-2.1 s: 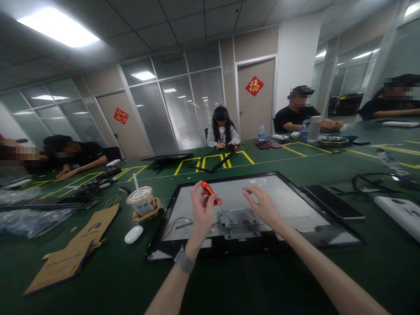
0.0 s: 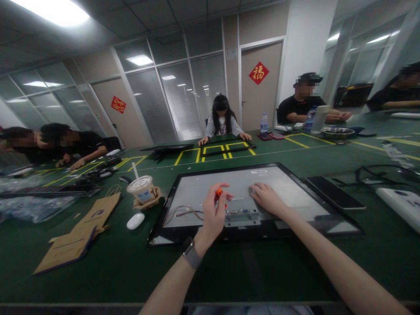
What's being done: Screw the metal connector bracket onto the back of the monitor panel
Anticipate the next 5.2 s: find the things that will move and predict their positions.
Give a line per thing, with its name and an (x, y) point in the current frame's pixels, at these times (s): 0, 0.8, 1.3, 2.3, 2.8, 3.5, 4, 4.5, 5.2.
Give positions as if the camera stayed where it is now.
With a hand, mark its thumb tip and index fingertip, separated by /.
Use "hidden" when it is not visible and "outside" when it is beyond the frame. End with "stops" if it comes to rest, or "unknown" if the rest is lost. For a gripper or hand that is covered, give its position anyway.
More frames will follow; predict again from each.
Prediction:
left hand: (223, 192)/(227, 186) (223, 190)/(227, 185) (219, 189)/(226, 184) (217, 186)/(224, 182) (220, 188)/(225, 183) (221, 189)/(223, 187) (216, 187)/(223, 184) stops

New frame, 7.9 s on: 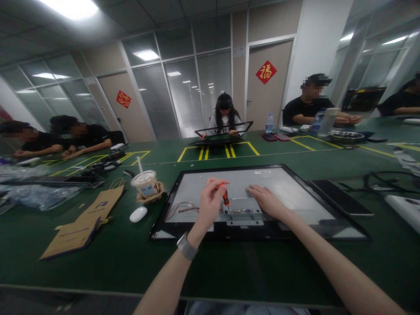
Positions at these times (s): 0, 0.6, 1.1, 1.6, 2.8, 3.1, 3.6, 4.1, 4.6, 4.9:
left hand: (225, 184)/(229, 184) (224, 184)/(228, 183) (230, 188)/(230, 185) (226, 186)/(229, 182) (225, 183)/(228, 184) (221, 182)/(229, 182) (218, 180)/(224, 182) (220, 181)/(225, 178) (216, 180)/(221, 180) (223, 182)/(225, 183)

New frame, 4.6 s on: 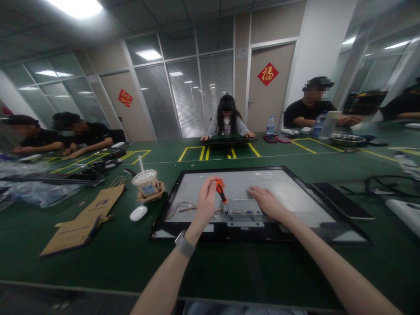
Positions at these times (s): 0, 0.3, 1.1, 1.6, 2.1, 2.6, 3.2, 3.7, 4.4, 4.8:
left hand: (217, 180)/(222, 181) (224, 183)/(226, 183) (221, 183)/(226, 184) (221, 183)/(225, 181) (226, 186)/(225, 187) (222, 183)/(227, 183) (224, 183)/(227, 184) (220, 182)/(226, 179) (228, 186)/(228, 186) (227, 186)/(229, 185)

